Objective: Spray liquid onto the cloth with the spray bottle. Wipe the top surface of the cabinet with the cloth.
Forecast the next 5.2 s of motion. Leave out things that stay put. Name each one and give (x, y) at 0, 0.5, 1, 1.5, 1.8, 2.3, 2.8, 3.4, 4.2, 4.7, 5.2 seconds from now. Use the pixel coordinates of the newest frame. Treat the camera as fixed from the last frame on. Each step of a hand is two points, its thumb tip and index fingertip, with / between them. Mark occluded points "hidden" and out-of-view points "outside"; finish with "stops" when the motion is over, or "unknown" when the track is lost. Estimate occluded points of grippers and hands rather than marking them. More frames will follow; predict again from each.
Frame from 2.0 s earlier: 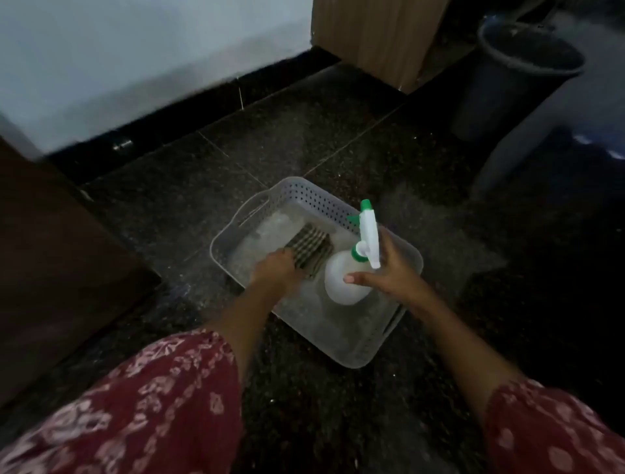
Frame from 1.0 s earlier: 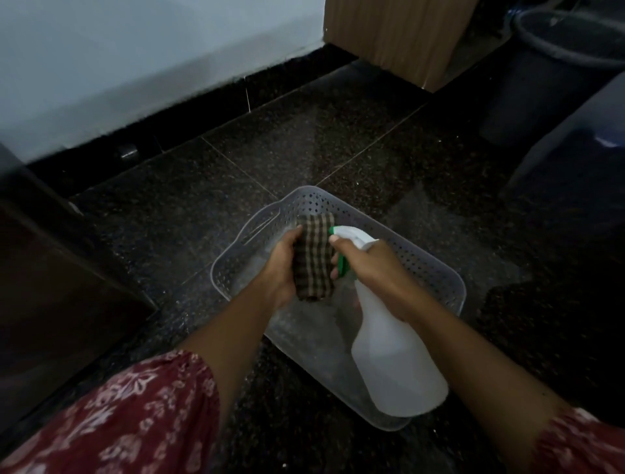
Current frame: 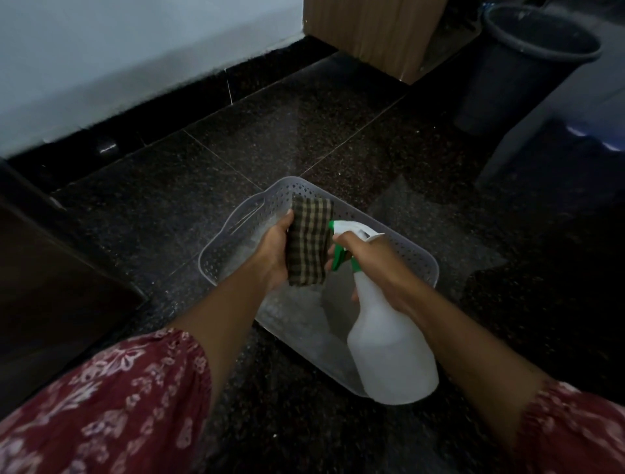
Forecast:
green checkered cloth: (310, 241) (308, 242) (309, 243) (310, 242) (313, 239) (314, 242) (314, 241) (314, 240) (309, 240) (309, 241) (249, 160)
white spray bottle with green nozzle: (384, 324) (396, 337) (387, 323) (392, 341) (395, 346) (391, 334) (390, 331) (397, 355) (369, 287) (368, 288) (366, 327)
left hand: (294, 214)/(324, 228) (291, 212)/(317, 228) (296, 212)/(321, 229) (298, 212)/(324, 229) (300, 209)/(326, 227) (303, 213)/(332, 230) (302, 210)/(327, 228) (304, 211)/(328, 228) (295, 210)/(317, 223) (298, 211)/(319, 223) (191, 70)/(278, 115)
right hand: (335, 236)/(328, 247) (341, 247)/(338, 257) (347, 229)/(352, 243) (341, 247)/(336, 255) (341, 252)/(337, 249) (349, 242)/(342, 260) (356, 237)/(350, 254) (341, 257)/(332, 265) (348, 232)/(350, 219) (357, 294)/(380, 242) outside/(215, 101)

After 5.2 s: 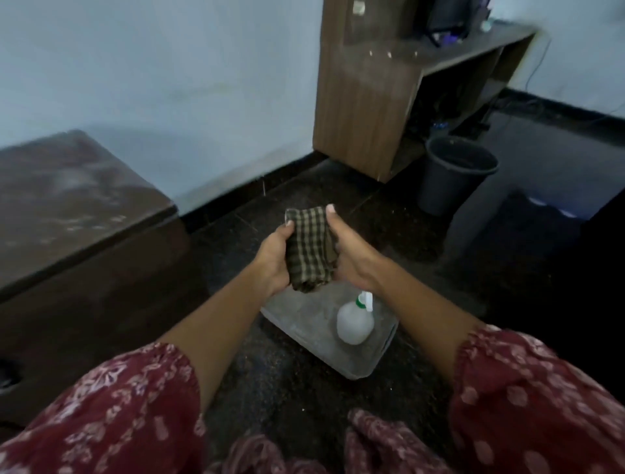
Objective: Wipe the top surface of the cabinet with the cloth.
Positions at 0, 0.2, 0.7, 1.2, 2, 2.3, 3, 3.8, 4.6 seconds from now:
green checkered cloth: (311, 247) (234, 224) outside hidden hidden outside outside outside outside
left hand: (295, 222)/(317, 230) (214, 185)/(260, 199) outside unknown
right hand: (324, 210)/(301, 230) (232, 217)/(221, 228) outside unknown

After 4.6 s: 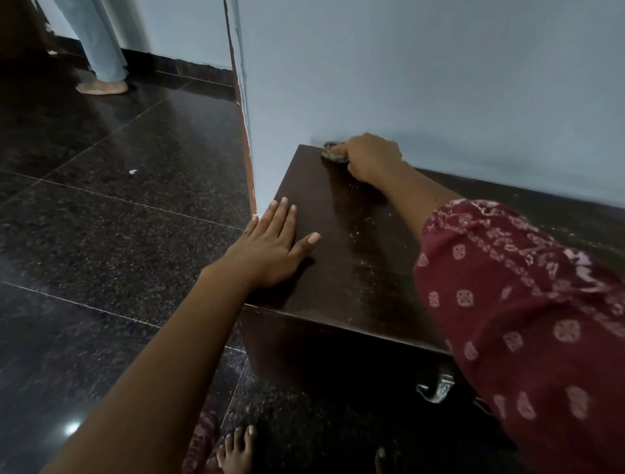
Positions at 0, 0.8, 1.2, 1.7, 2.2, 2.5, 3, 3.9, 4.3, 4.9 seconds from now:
green checkered cloth: (335, 152) (340, 291) (367, 279) (361, 180) (377, 176) (385, 224) (415, 313) (406, 172) (424, 197) (478, 329)
left hand: (313, 237)/(292, 204) (320, 225)/(308, 200) (333, 244)/(325, 206) (335, 241)/(326, 205) (335, 241)/(324, 207) (338, 239)/(328, 207) (370, 249)/(363, 214) (374, 242)/(366, 205) (375, 243)/(366, 208) (425, 262)/(416, 230)
right hand: (355, 159)/(336, 153) (366, 310)/(319, 271) (398, 294)/(350, 265) (381, 186)/(365, 175) (397, 186)/(383, 176) (409, 243)/(375, 218) (461, 358)/(413, 326) (431, 177)/(409, 166) (448, 212)/(428, 194) (519, 356)/(461, 314)

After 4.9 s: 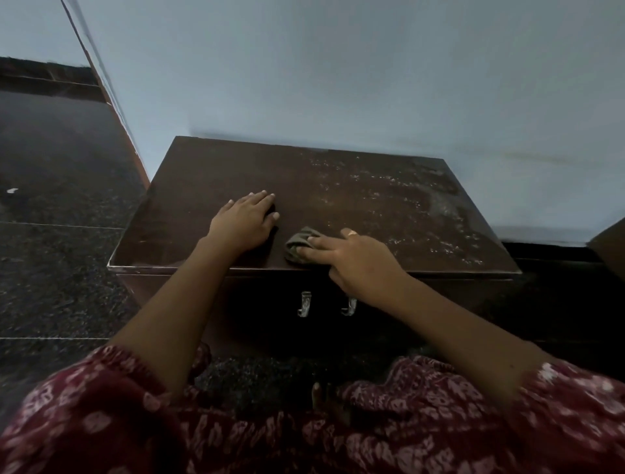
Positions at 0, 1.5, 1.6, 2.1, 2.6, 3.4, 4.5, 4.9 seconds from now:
green checkered cloth: (304, 246) (327, 198) (331, 211) (366, 211) (342, 224) (330, 156) (406, 238) (392, 208)
left hand: (276, 212)/(272, 191) (301, 204)/(301, 183) (308, 206)/(308, 186) (317, 211)/(312, 190) (339, 205)/(338, 196) (329, 209)/(322, 183) (390, 233)/(402, 211) (388, 212)/(390, 189)
right hand: (330, 258)/(293, 239) (347, 206)/(319, 190) (352, 222)/(322, 202) (383, 222)/(361, 200) (358, 245)/(344, 228) (344, 165)/(332, 148) (426, 260)/(404, 230) (392, 226)/(391, 198)

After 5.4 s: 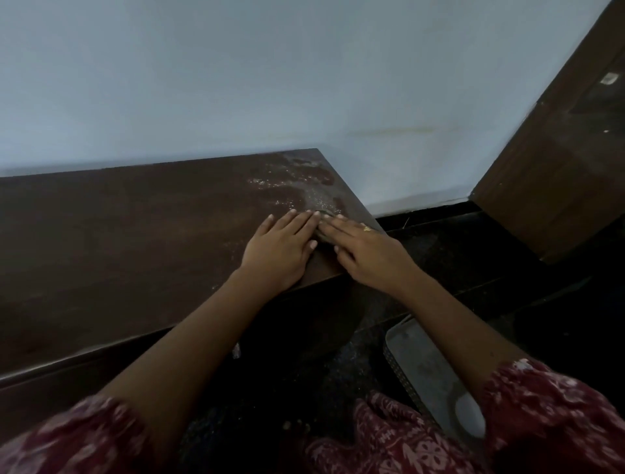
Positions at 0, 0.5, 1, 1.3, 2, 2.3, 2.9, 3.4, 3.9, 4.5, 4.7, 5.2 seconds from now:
green checkered cloth: (321, 227) (321, 192) (326, 209) (337, 199) (300, 149) (254, 151) (292, 178) (221, 201) (348, 211) (263, 162) (228, 164) (267, 169)
left hand: (318, 234)/(320, 203) (316, 191)/(319, 171) (321, 212)/(326, 187) (329, 197)/(337, 173) (289, 152)/(295, 136) (248, 156)/(251, 141) (284, 180)/(292, 160) (216, 213)/(218, 187) (340, 215)/(345, 188) (251, 170)/(258, 146) (215, 176)/(221, 150) (253, 177)/(258, 151)
right hand: (338, 244)/(320, 214) (330, 200)/(321, 177) (335, 235)/(329, 206) (340, 210)/(335, 184) (303, 159)/(300, 144) (260, 163)/(257, 144) (295, 196)/(290, 172) (234, 227)/(224, 198) (349, 234)/(343, 204) (263, 178)/(262, 156) (229, 183)/(227, 159) (265, 185)/(262, 160)

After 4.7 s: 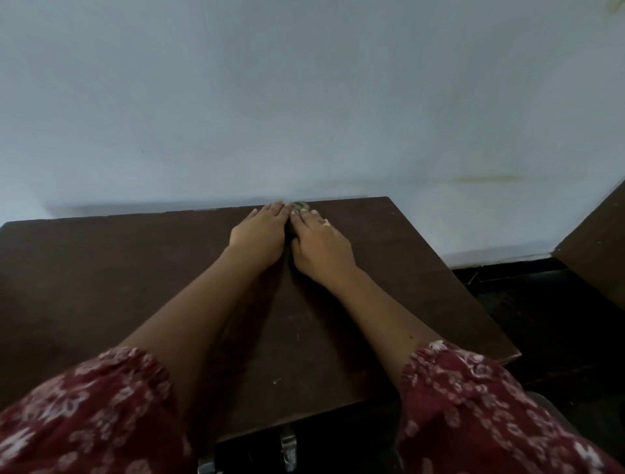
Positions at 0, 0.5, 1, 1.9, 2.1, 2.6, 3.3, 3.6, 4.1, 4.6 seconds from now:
green checkered cloth: (294, 214) (336, 221) (261, 202) (212, 211) (156, 210) (20, 231) outside outside outside outside
left hand: (279, 226)/(288, 198) (320, 229)/(327, 200) (245, 215)/(252, 188) (192, 224)/(200, 192) (134, 227)/(141, 193) outside/(5, 213) outside outside outside outside
right hand: (294, 236)/(294, 207) (334, 240)/(332, 211) (261, 221)/(260, 195) (206, 231)/(206, 201) (149, 230)/(148, 201) (18, 258)/(16, 224) outside outside outside outside/(7, 458)

